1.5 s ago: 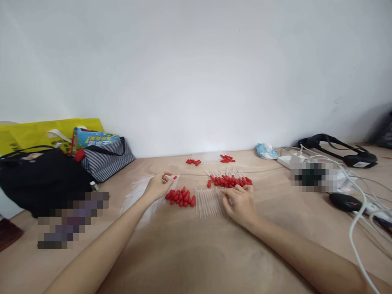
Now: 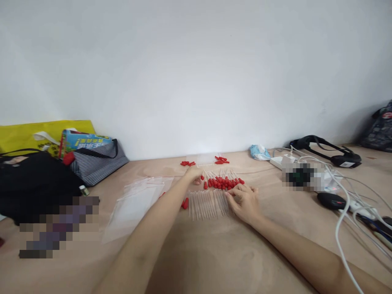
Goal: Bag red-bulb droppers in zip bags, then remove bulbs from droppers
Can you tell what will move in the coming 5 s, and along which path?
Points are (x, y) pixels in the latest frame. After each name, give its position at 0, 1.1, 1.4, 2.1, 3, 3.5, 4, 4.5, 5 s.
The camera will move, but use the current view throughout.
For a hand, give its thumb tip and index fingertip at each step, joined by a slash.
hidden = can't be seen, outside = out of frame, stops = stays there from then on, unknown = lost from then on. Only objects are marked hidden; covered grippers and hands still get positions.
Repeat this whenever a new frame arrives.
red rubber bulb: (202, 177) (198, 214) (202, 220) (186, 208) (164, 195) hidden hidden hidden hidden
clear glass dropper tube: (203, 171) (209, 213) (209, 219) (224, 205) hidden hidden hidden hidden hidden
red rubber bulb: hidden (206, 186) (206, 186) (206, 186) (206, 186) (206, 187) (201, 196) (192, 210) (197, 215)
clear glass dropper tube: hidden (204, 177) (204, 177) (204, 177) (204, 177) (205, 175) (205, 187) (204, 207) (205, 214)
left hand: (207, 169)/(205, 169) (204, 216)/(203, 212) (201, 220)/(200, 225) (188, 210)/(191, 212) (176, 188)/(174, 187) (209, 184)/(207, 187) (195, 179)/(192, 183) (195, 210)/(195, 211) (199, 216)/(201, 216)
right hand: (228, 193)/(227, 198) (210, 214)/(205, 212) (211, 219)/(210, 220) (224, 203)/(220, 203) (213, 207)/(213, 202) (227, 190)/(228, 197) (227, 190)/(227, 196) (212, 211)/(208, 200) (212, 214)/(207, 214)

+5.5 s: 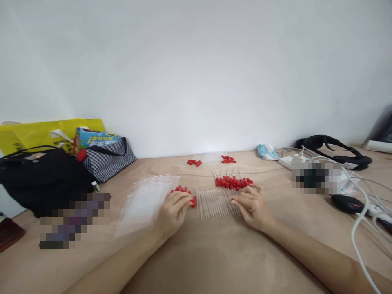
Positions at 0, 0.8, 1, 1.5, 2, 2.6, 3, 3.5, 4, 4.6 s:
red rubber bulb: hidden hidden hidden (216, 183) (207, 176) (199, 212) (205, 221) (174, 194) hidden hidden
clear glass dropper tube: hidden hidden hidden hidden hidden (209, 214) (214, 221) (230, 197) (237, 202) hidden
left hand: (191, 201)/(196, 202) (202, 181)/(199, 183) (216, 175)/(213, 178) (219, 174)/(216, 172) (213, 170)/(210, 170) (207, 214)/(205, 213) (205, 221)/(203, 226) (174, 195)/(177, 199) (172, 178)/(168, 185) (186, 169)/(184, 166)
right hand: (231, 203)/(227, 203) (228, 196)/(226, 196) (221, 203)/(224, 198) (230, 192)/(229, 196) (232, 191)/(230, 193) (212, 220)/(207, 212) (220, 220)/(216, 220) (236, 201)/(230, 203) (239, 195)/(234, 196) (235, 193)/(234, 199)

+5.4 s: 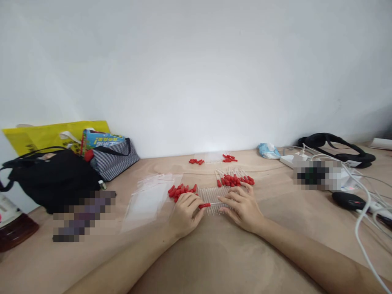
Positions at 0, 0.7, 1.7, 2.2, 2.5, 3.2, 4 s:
red rubber bulb: (205, 206) (205, 214) (172, 176) hidden hidden hidden hidden
clear glass dropper tube: (216, 204) (215, 213) (237, 198) hidden hidden hidden hidden
red rubber bulb: (219, 183) (219, 183) (219, 183) (219, 183) (219, 182) (200, 211) (207, 222)
clear glass dropper tube: (217, 174) (217, 174) (217, 174) (216, 184) (215, 191) (214, 209) (216, 220)
left hand: (204, 207)/(206, 208) (209, 219)/(207, 223) (177, 177)/(175, 178) (224, 171)/(219, 178) (225, 171)/(223, 174) (204, 211)/(209, 210) (208, 224)/(205, 230)
right hand: (221, 207)/(217, 200) (222, 215)/(220, 218) (238, 193)/(232, 193) (237, 191)/(236, 195) (240, 187)/(239, 196) (223, 215)/(219, 199) (222, 221)/(223, 221)

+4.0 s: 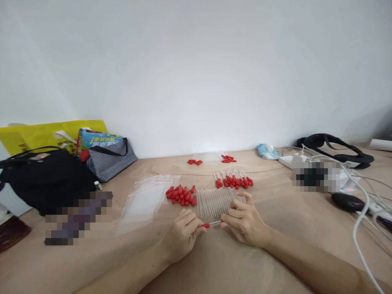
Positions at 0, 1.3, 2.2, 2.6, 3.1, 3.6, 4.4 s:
red rubber bulb: (205, 225) (161, 186) hidden hidden hidden hidden hidden
clear glass dropper tube: (215, 223) (239, 202) hidden hidden hidden hidden hidden
red rubber bulb: hidden (218, 184) (222, 172) (202, 201) (204, 211) (206, 222) (163, 188)
clear glass dropper tube: hidden (216, 175) (213, 186) (212, 192) (215, 211) (216, 219) (236, 200)
left hand: (206, 228)/(203, 233) (167, 186)/(167, 186) (225, 175)/(226, 175) (200, 207)/(201, 206) (207, 216)/(211, 206) (203, 222)/(204, 225) (165, 190)/(162, 186)
right hand: (221, 223)/(222, 223) (242, 199)/(237, 193) (241, 197)/(237, 199) (235, 192)/(234, 181) (223, 211)/(218, 210) (227, 217)/(224, 219) (237, 196)/(232, 194)

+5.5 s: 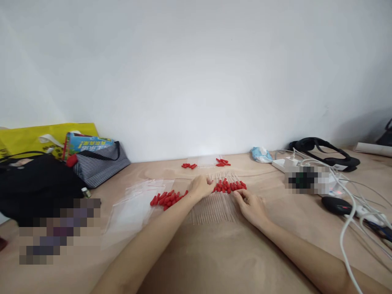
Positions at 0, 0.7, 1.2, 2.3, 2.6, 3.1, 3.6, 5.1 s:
red rubber bulb: (214, 188) (197, 219) (198, 227) (163, 195) (151, 189) hidden hidden hidden
clear glass dropper tube: hidden (209, 217) (208, 225) (231, 207) hidden hidden hidden hidden
red rubber bulb: hidden hidden hidden (212, 189) (212, 189) (212, 189) hidden (173, 203)
clear glass dropper tube: hidden hidden hidden hidden (209, 179) (210, 178) hidden (230, 193)
left hand: (215, 182)/(211, 188) (196, 219)/(194, 220) (198, 226)/(198, 229) (163, 198)/(161, 195) (158, 190)/(159, 190) (210, 183)/(206, 187) unknown
right hand: (236, 193)/(233, 196) (215, 218)/(210, 212) (215, 225)/(212, 226) (233, 206)/(231, 199) (233, 205)/(231, 199) (245, 188)/(242, 191) (243, 190)/(240, 191) (237, 199)/(232, 196)

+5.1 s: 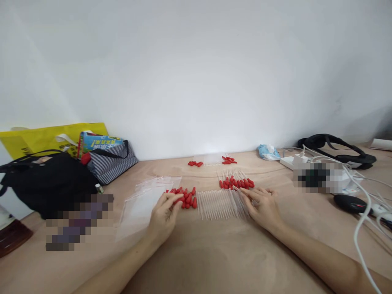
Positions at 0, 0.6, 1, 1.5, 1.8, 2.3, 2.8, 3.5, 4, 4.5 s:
red rubber bulb: (181, 198) (164, 190) hidden hidden hidden hidden hidden hidden hidden hidden
clear glass dropper tube: (238, 189) (237, 203) hidden hidden hidden hidden hidden hidden hidden hidden
red rubber bulb: hidden (221, 185) (221, 185) (228, 176) (222, 177) (205, 212) (208, 220) (205, 222) (166, 183) (163, 195)
clear glass dropper tube: hidden (218, 176) (218, 176) (227, 173) (232, 172) (217, 211) (217, 219) (223, 219) (243, 201) (237, 205)
left hand: (179, 202)/(184, 197) (172, 188)/(170, 187) (186, 179)/(186, 180) (231, 176)/(227, 178) (217, 181)/(217, 183) (202, 213)/(201, 214) (208, 220)/(208, 222) (201, 222)/(204, 224) (164, 187)/(165, 181) (162, 188)/(162, 192)
right hand: (245, 196)/(239, 193) (239, 201)/(237, 194) (246, 190)/(241, 192) (255, 182)/(249, 185) (248, 185)/(247, 179) (222, 214)/(215, 206) (223, 218)/(220, 219) (233, 215)/(229, 216) (246, 196)/(240, 195) (239, 197)/(237, 199)

